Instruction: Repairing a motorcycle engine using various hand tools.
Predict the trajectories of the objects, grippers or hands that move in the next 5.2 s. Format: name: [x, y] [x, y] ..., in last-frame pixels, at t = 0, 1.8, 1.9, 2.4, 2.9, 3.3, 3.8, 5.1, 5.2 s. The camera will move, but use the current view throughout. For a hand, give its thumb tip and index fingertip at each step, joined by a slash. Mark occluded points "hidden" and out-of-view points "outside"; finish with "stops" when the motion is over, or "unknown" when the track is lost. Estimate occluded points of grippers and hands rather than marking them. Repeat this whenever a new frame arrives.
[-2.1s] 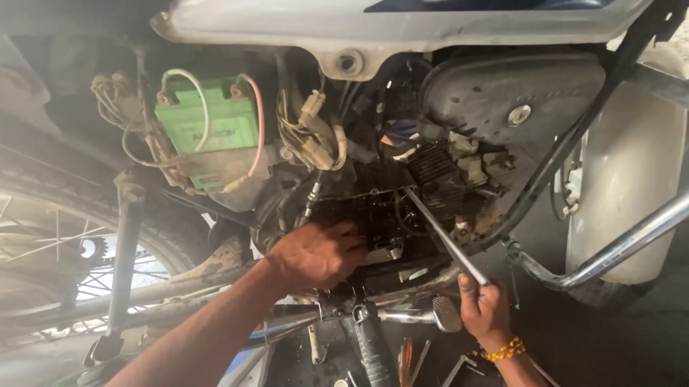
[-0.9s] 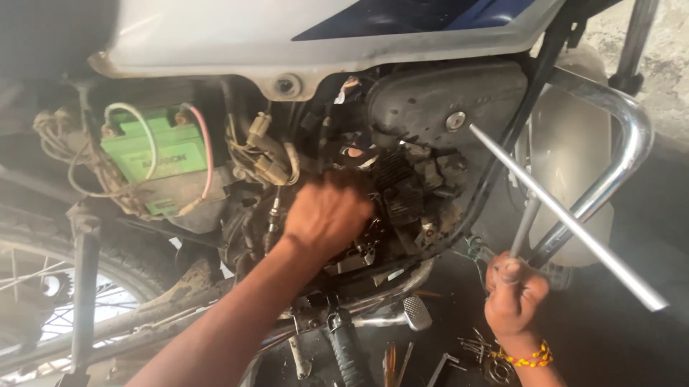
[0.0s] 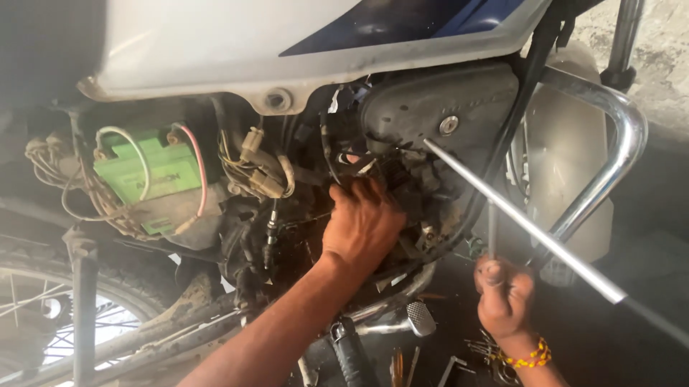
steel T-handle socket wrench: [494, 201] [414, 245] [413, 252] [411, 262] [388, 258] [386, 263] [369, 262] [370, 283] [349, 283]
right hand: [494, 265]/[484, 287] [445, 281]/[453, 297] [441, 283]/[447, 295] [430, 288]/[436, 297] [422, 281]/[424, 286] [418, 280]/[421, 280] [414, 282]/[421, 279] [411, 289]/[418, 287] [403, 287]/[413, 287]

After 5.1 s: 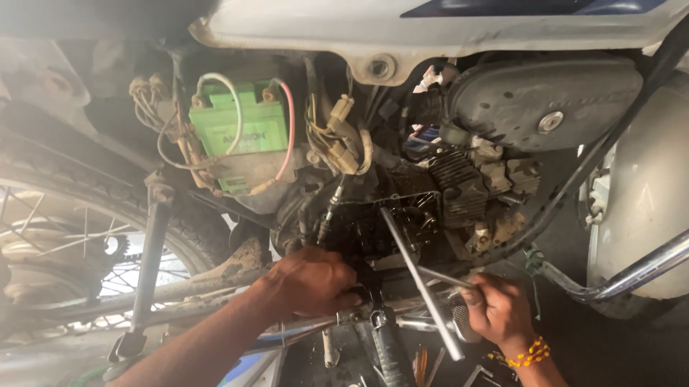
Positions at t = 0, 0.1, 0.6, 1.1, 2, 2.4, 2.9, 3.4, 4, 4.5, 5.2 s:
steel T-handle socket wrench: [418, 270] [396, 265] [380, 264] [384, 256] [391, 271] [381, 263] [388, 275] [388, 275] [374, 266] [383, 267] [391, 272]
left hand: [354, 302]/[338, 292] [355, 302]/[338, 292] [353, 300]/[340, 291] [354, 300]/[341, 289] [350, 301]/[337, 290] [350, 302]/[339, 290] [353, 302]/[341, 292] [355, 290]/[349, 273] [355, 285]/[334, 282] [354, 284]/[339, 278] [354, 284]/[338, 278]
right hand: [462, 285]/[467, 284] [454, 281]/[462, 283] [434, 267]/[448, 268] [437, 269]/[452, 273] [443, 268]/[457, 273] [441, 267]/[458, 271] [442, 271]/[458, 274] [442, 272]/[457, 277] [433, 271]/[451, 275] [438, 270]/[454, 275] [445, 274]/[463, 279]

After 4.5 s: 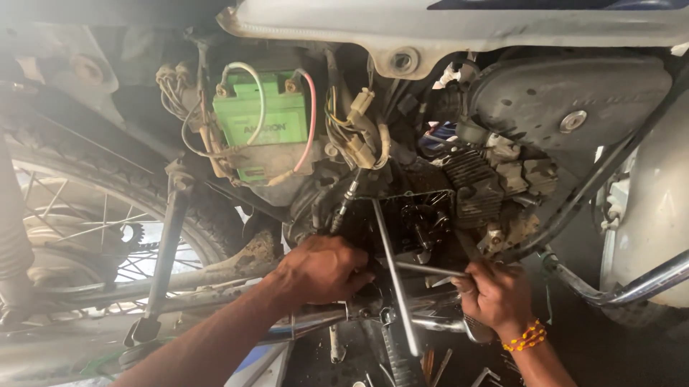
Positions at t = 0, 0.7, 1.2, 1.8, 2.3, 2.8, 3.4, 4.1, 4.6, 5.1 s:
steel T-handle socket wrench: [396, 264] [404, 270] [392, 268] [393, 254] [392, 257] [385, 252] [375, 255] [373, 255] [388, 269] [383, 253]
left hand: [368, 280]/[353, 274] [368, 280]/[352, 274] [367, 280]/[351, 274] [367, 279]/[352, 273] [366, 279]/[353, 271] [365, 278]/[351, 272] [355, 288]/[336, 286] [368, 295]/[336, 290] stops
right hand: [453, 270]/[469, 276] [460, 274]/[478, 281] [452, 275]/[472, 280] [457, 270]/[474, 274] [454, 272]/[472, 275] [446, 269]/[465, 277] stops

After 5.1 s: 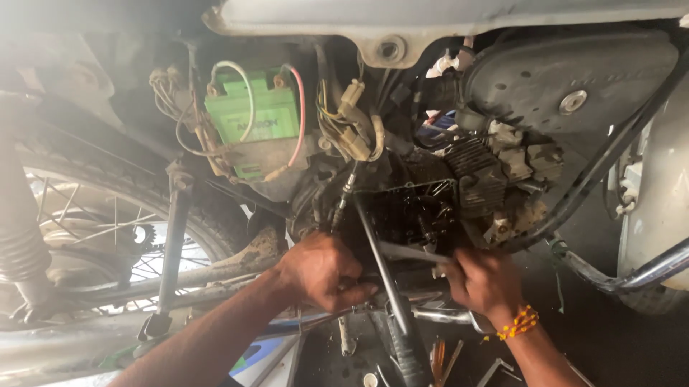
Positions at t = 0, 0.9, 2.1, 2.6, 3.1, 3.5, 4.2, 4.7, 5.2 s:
steel T-handle socket wrench: [382, 249] [386, 263] [395, 249] [392, 247] [394, 248] [395, 246] [394, 246] [399, 243] [393, 238]
left hand: [367, 289]/[335, 286] [366, 285]/[336, 282] [367, 277]/[340, 276] stops

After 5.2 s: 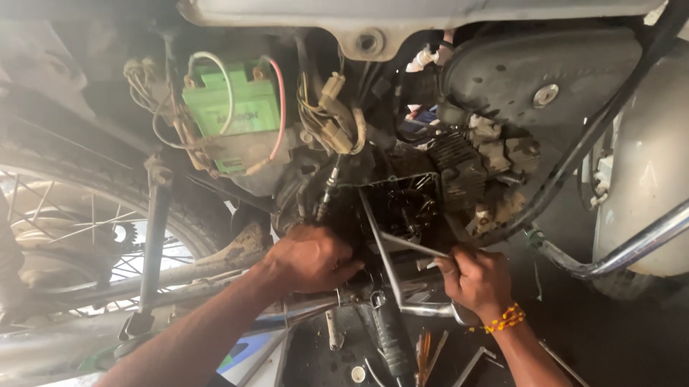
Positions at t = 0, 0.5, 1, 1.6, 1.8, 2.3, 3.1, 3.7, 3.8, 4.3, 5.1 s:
steel T-handle socket wrench: [382, 235] [386, 251] [418, 237] [481, 185] [470, 186] [459, 189] [453, 195] [456, 194] [457, 190] [469, 189] [471, 185]
left hand: [357, 272]/[334, 271] [357, 262]/[347, 253] [346, 206]/[345, 199] [348, 204]/[344, 200] [347, 202]/[344, 200] [348, 208]/[344, 200] [344, 269]/[339, 277] [371, 200]/[372, 192] [370, 200]/[372, 192] [367, 205]/[368, 197] [368, 267]/[354, 283]
right hand: [440, 260]/[457, 268] [440, 259]/[457, 267] [457, 260]/[466, 270] [478, 252]/[471, 276] [472, 249]/[469, 274] [468, 249]/[463, 270] [467, 248]/[462, 269] [467, 247]/[462, 269] [468, 247]/[463, 270] [473, 248]/[463, 271] [473, 246]/[467, 270]

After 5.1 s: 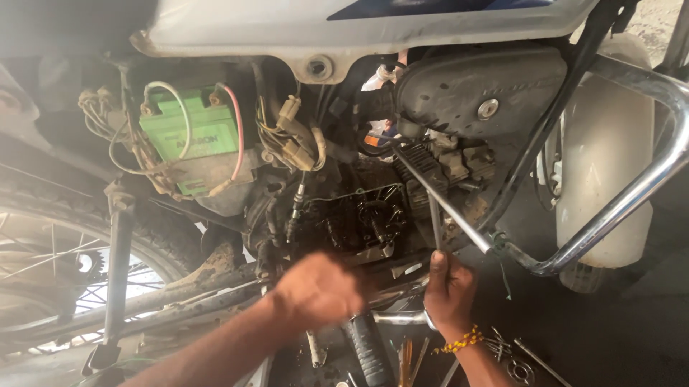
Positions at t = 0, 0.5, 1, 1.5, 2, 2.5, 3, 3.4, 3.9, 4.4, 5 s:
steel T-handle socket wrench: [433, 196] [431, 197] [427, 197] [426, 197] [427, 197] [422, 201] [425, 201] [420, 200] stops
left hand: [341, 282]/[327, 299] [313, 230]/[310, 229] [313, 232]/[313, 237] [315, 231]/[314, 239] [323, 297]/[323, 295] [307, 237]/[306, 242] [310, 230]/[308, 236] [310, 233]/[307, 240] [327, 282]/[324, 287] [311, 229]/[307, 224] [315, 230]/[311, 230]

